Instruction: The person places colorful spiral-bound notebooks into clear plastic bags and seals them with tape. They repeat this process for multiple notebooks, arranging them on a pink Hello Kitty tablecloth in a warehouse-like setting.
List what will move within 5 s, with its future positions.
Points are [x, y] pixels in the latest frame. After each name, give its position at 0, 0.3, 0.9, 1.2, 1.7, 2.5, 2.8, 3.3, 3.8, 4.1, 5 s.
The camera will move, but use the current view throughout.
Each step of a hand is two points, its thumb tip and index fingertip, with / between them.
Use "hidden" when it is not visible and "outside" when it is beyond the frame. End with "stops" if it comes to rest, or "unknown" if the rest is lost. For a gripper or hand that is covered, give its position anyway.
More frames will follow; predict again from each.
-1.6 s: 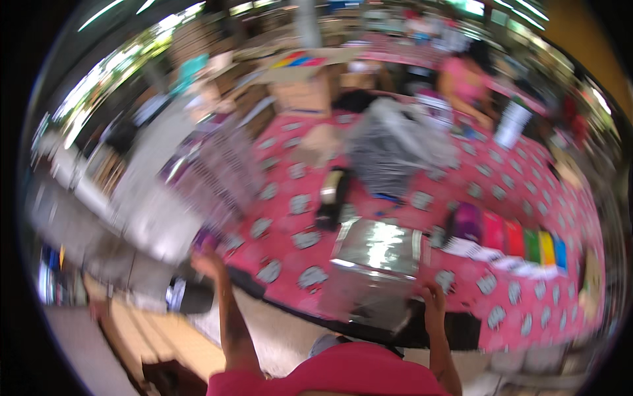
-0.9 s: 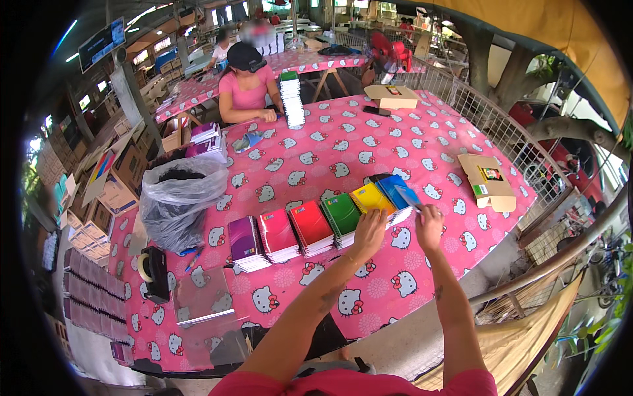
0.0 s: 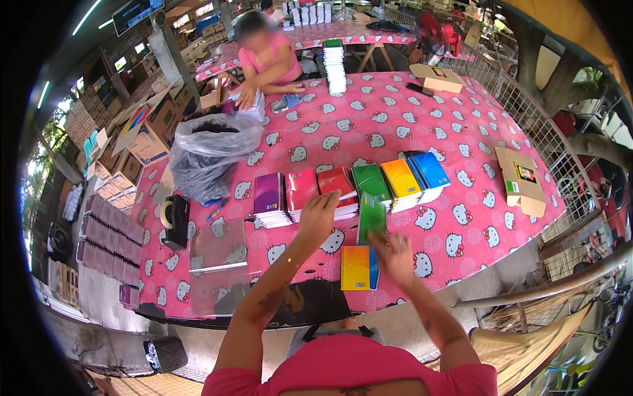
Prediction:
green spiral notebook: [372, 218] [384, 269] [384, 269] [384, 269] [384, 269] hidden hidden hidden hidden hidden hidden
red spiral notebook: [335, 184] [352, 273] [352, 273] [352, 273] [352, 273] hidden hidden hidden hidden hidden hidden
second yellow spiral notebook: [401, 177] [401, 177] [375, 253] [382, 261] [382, 261] hidden hidden hidden hidden hidden hidden
pink spiral notebook: [302, 188] [302, 188] [329, 195] [345, 263] [363, 292] [363, 292] [363, 292] [363, 292] hidden hidden hidden
second blue spiral notebook: [429, 169] [429, 169] [429, 169] [429, 169] [431, 185] [377, 265] [377, 265] [377, 265] [377, 265] hidden hidden
second red spiral notebook: hidden [340, 187] [340, 187] [340, 187] [340, 184] [352, 264] [352, 264] [352, 264] [352, 264] hidden hidden
second green spiral notebook: [370, 181] [370, 181] [370, 181] [370, 181] [370, 181] [370, 181] [370, 181] [374, 185] [374, 261] hidden hidden
purple spiral notebook: [267, 193] [267, 193] [267, 193] [267, 193] [267, 193] [267, 193] [270, 187] [289, 221] [353, 263] [356, 265] hidden
stack of assorted spiral notebooks: hidden hidden hidden hidden hidden hidden hidden hidden hidden [360, 267] [211, 279]
left hand: [337, 203]/[340, 187] [371, 244]/[356, 245] [315, 216]/[318, 202] [347, 252]/[340, 248] [346, 209]/[344, 195] [273, 204]/[259, 197] [263, 199]/[254, 189] [275, 228]/[268, 202] [343, 266]/[335, 243] [349, 262]/[346, 247] [232, 293]/[213, 265]
right hand: [378, 252]/[371, 238] [383, 238]/[383, 220] [393, 246]/[391, 239] [395, 239]/[389, 228] [437, 204]/[440, 192] [389, 244]/[390, 229] [377, 209]/[376, 192] [382, 210]/[377, 199] [389, 252]/[393, 238] [367, 256]/[369, 251] [220, 296]/[228, 255]

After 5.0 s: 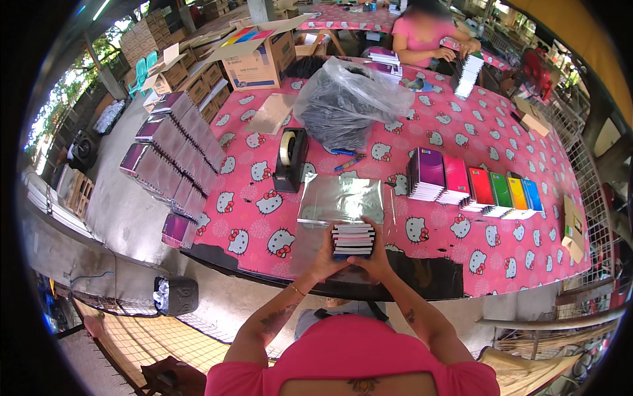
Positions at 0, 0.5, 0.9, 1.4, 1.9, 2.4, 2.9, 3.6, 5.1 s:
stack of assorted spiral notebooks: [353, 241] [352, 239] [357, 241] [343, 221] stops
clear plastic wrapping sheet: [344, 220] [344, 220] [344, 220] [344, 220] [344, 220] [341, 225] [341, 213] [344, 206] [341, 211]
left hand: [353, 259]/[338, 223] [351, 261]/[342, 217] [367, 260]/[356, 220] [332, 210]/[316, 219] [314, 208]/[315, 221] [309, 262]/[309, 256] [311, 229]/[310, 220] [341, 187]/[341, 183] [341, 230]/[343, 216]
right hand: [347, 261]/[368, 217] [349, 259]/[361, 225] [352, 261]/[361, 223] [355, 228]/[368, 216] [364, 220]/[367, 221] [360, 266]/[360, 259] [372, 221]/[374, 217] [329, 248]/[330, 228] [348, 236]/[346, 216]

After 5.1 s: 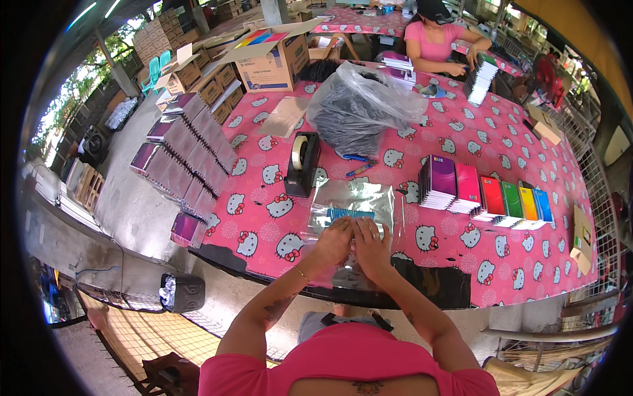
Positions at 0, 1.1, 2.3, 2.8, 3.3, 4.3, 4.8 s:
black tape dispenser: [302, 164] [302, 164] [301, 145] [298, 150] stops
left hand: [351, 236]/[354, 223] [294, 194]/[290, 196] [309, 166]/[283, 157] [349, 250]/[354, 237] [346, 229]/[334, 205] [286, 177]/[283, 177] [332, 219]/[339, 207]
right hand: [358, 242]/[357, 223] [360, 244]/[360, 234] [355, 220]/[358, 210] [363, 208]/[360, 207] [365, 232]/[363, 197] [343, 238]/[340, 219] [341, 236]/[341, 216]

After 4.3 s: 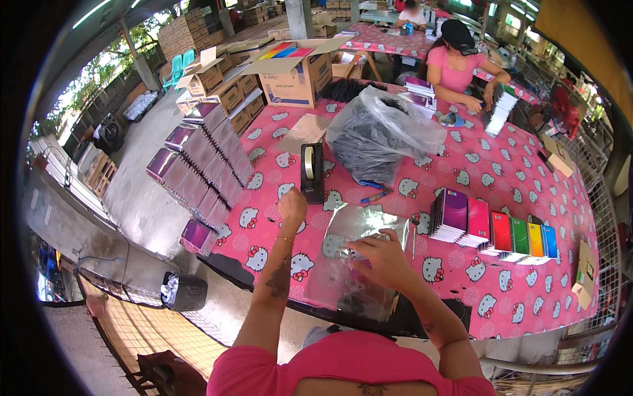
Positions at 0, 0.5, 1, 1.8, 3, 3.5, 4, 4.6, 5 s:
left hand: [300, 195]/[297, 195] [343, 243]/[351, 233] [369, 239]/[376, 226] [359, 256]/[363, 242] [310, 190]/[306, 193] [360, 232]/[358, 234] [373, 254]/[361, 224] [361, 264]/[353, 236] [346, 228]/[346, 215]
right hand: [352, 263]/[350, 245] [350, 262]/[352, 242] [373, 265]/[370, 247] [374, 257]/[372, 243] [373, 243]/[379, 224] [368, 243]/[377, 219] [375, 267]/[361, 266] [366, 267]/[376, 235] [370, 258]/[375, 233]

